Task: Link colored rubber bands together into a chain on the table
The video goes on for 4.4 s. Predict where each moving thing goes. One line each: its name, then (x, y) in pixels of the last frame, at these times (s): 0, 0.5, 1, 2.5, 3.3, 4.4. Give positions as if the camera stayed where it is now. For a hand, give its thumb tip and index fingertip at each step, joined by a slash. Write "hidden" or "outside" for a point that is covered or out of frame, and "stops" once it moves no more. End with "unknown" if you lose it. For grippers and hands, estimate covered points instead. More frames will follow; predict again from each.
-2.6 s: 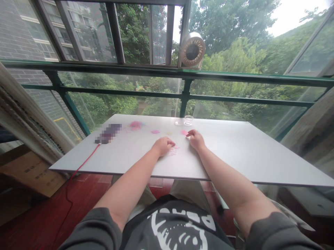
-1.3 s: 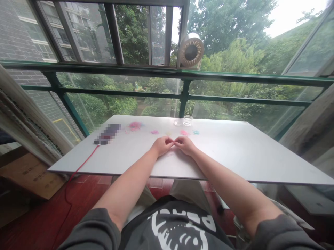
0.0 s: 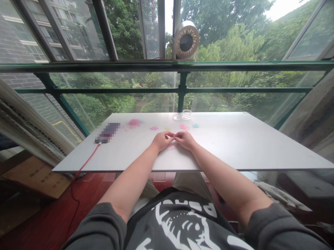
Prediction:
left hand: (174, 139)/(175, 136) (174, 139)/(174, 138) (172, 141)/(173, 141) stops

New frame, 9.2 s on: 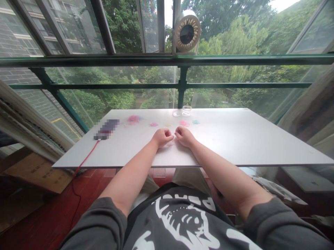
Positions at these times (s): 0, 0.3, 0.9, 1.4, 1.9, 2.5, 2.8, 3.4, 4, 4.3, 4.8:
small rubber band: hidden hidden hidden hidden hidden hidden (186, 124) (188, 125) (176, 138) stops
left hand: (173, 137)/(170, 139) (174, 138)/(170, 139) (173, 136)/(171, 137) (173, 134)/(173, 134) (165, 130)/(166, 130) (170, 136)/(170, 135) (170, 136)/(170, 136) (168, 135)/(171, 135) (168, 136)/(171, 135) (170, 136)/(173, 135) (172, 138)/(174, 137)
right hand: (177, 134)/(177, 135) (177, 133)/(178, 134) (177, 134)/(177, 134) (177, 133)/(178, 134) (179, 131)/(179, 133) (188, 126)/(187, 127) (188, 124)/(187, 126) (190, 126)/(187, 126) (178, 139)/(177, 140) stops

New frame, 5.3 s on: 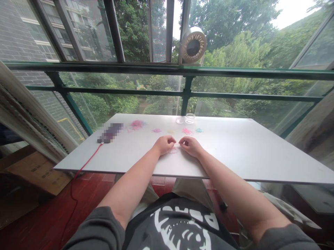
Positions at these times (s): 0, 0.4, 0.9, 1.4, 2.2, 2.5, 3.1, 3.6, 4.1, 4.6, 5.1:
right hand: (183, 145)/(180, 145) (181, 144)/(179, 145) (180, 145)/(178, 145) (179, 145)/(179, 146) (175, 141)/(177, 143) (175, 140)/(177, 143) (177, 142)/(177, 144) (177, 142)/(177, 144) (176, 142)/(177, 143) (177, 143)/(179, 143) (179, 142)/(179, 142)

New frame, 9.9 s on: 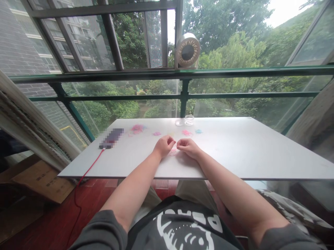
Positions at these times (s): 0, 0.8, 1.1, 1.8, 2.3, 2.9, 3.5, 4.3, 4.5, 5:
left hand: (174, 143)/(173, 144) (174, 142)/(173, 144) (175, 143)/(173, 144) (173, 141)/(171, 143) (174, 143)/(172, 144) (178, 149)/(176, 150) (179, 151)/(177, 152) (172, 142)/(171, 144) stops

